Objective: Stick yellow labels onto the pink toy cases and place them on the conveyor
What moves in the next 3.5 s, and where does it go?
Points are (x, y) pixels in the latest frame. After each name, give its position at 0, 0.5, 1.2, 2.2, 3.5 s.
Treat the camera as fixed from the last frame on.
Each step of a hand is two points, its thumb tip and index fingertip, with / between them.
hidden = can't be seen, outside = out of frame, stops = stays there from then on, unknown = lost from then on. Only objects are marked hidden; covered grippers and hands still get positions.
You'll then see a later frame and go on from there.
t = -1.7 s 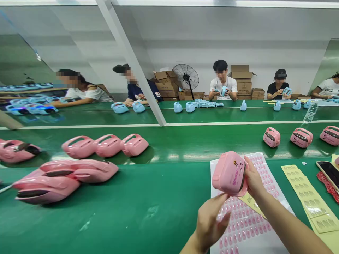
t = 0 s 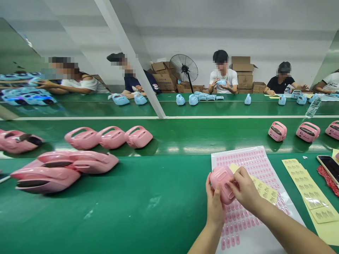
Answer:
pink toy case with handle: (223, 184) (223, 184) (216, 181) (222, 178) (286, 158)
yellow label sheet: (256, 186) (256, 186) (251, 187) (238, 208) (238, 208)
left hand: (217, 181)/(211, 173) (216, 181)/(210, 173) (209, 176)/(211, 169) (215, 183)/(216, 169) (218, 161)/(212, 152)
right hand: (228, 182)/(231, 188) (231, 179)/(230, 180) (253, 175)/(252, 177) (253, 153)/(251, 155) (264, 165)/(265, 156)

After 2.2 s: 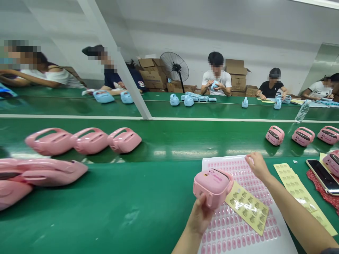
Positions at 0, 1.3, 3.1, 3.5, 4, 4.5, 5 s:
pink toy case with handle: (212, 187) (279, 164) stops
white sheet of pink stickers: (241, 208) (239, 207) (228, 211) (227, 211) (229, 212) (231, 211) (234, 208)
left hand: (204, 192)/(207, 176) (209, 167)/(203, 157) (239, 179)/(232, 166) (237, 174)/(231, 168) (216, 176)/(215, 165) (216, 171)/(214, 170) (215, 166)/(209, 165)
right hand: (246, 158)/(244, 160) (257, 170)/(258, 160) (244, 164)/(241, 162) (255, 163)/(254, 158) (247, 167)/(249, 167) (249, 165)/(251, 167) (250, 162)/(253, 166)

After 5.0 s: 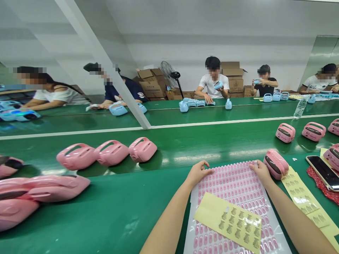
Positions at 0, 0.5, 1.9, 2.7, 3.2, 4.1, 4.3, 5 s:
pink toy case with handle: (276, 164) (276, 164) (211, 193) (201, 194) (202, 195) (200, 194) (203, 191) (229, 203)
left hand: (214, 170)/(209, 169) (215, 177)/(212, 166) (193, 191)/(208, 181) (189, 196)/(201, 187) (190, 196)/(201, 187) (189, 195)/(203, 180) (190, 194)/(199, 179) (237, 223)/(222, 187)
right hand: (249, 164)/(253, 167) (251, 165)/(255, 157) (254, 155)/(250, 152) (210, 193)/(214, 195) (210, 191)/(213, 194) (242, 165)/(238, 162) (253, 157)/(250, 156) (230, 193)/(233, 194)

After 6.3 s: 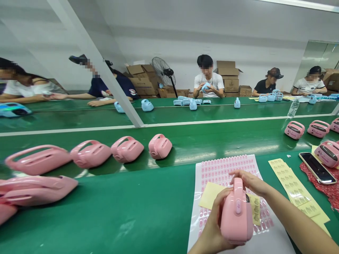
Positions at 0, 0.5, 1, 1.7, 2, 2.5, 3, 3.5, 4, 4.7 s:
pink toy case with handle: (237, 213) (251, 134) (262, 140) (264, 142) stops
pink toy case with handle: (160, 147) (160, 147) (164, 145) (216, 176) (210, 200) (192, 195) (197, 196) (197, 198) (200, 200) (200, 200)
left hand: (242, 249)/(229, 194) (191, 178)/(187, 173) (163, 143)/(164, 143) (203, 196)/(200, 196) (189, 188)/(207, 182) (175, 193)/(187, 179) (186, 191)/(193, 180) (190, 194)/(190, 182) (199, 196)/(189, 184) (203, 193)/(191, 184)
right hand: (236, 180)/(231, 181) (257, 136)/(257, 133) (267, 144)/(269, 141) (232, 171)/(226, 167) (223, 180)/(222, 180) (233, 192)/(231, 200) (232, 195)/(231, 198) (227, 188)/(230, 188) (213, 192)/(216, 193) (215, 187)/(216, 190)

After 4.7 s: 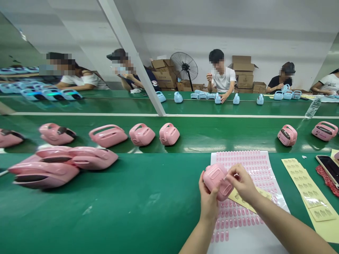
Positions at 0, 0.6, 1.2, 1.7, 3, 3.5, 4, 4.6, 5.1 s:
pink toy case with handle: (218, 181) (213, 180) (210, 180) (210, 181) (210, 177) (211, 177) (211, 177) (198, 175) (209, 173)
left hand: (217, 178)/(206, 170) (199, 177)/(208, 166) (198, 180)/(211, 167) (201, 181)/(212, 167) (202, 177)/(208, 166) unknown
right hand: (229, 175)/(229, 177) (255, 156)/(252, 153) (225, 172)/(228, 177) (218, 176)/(220, 182) (293, 132)/(294, 129) (297, 135)/(298, 135) (297, 132)/(296, 134) (243, 154)/(239, 147) (251, 152)/(249, 154)

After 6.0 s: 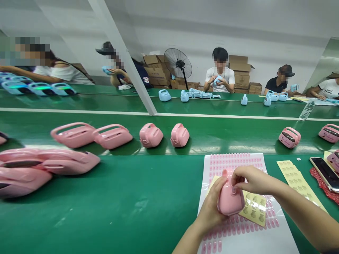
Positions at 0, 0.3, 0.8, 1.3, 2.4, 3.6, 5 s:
pink toy case with handle: (230, 194) (231, 194) (231, 195) (230, 194) (264, 137) (273, 137) (273, 137)
pink toy case with handle: (180, 135) (180, 135) (180, 135) (180, 135) (180, 135) (217, 183) (215, 186)
left hand: (229, 211)/(225, 180) (230, 211)/(227, 179) (230, 208)/(227, 179) (230, 209)/(225, 178) (190, 159)/(191, 153) (194, 171)/(209, 169) (208, 183)/(203, 173)
right hand: (237, 189)/(234, 191) (238, 189)/(234, 193) (236, 188)/(233, 193) (237, 187)/(227, 181) (267, 136)/(266, 135) (232, 174)/(225, 172) (221, 185)/(225, 184)

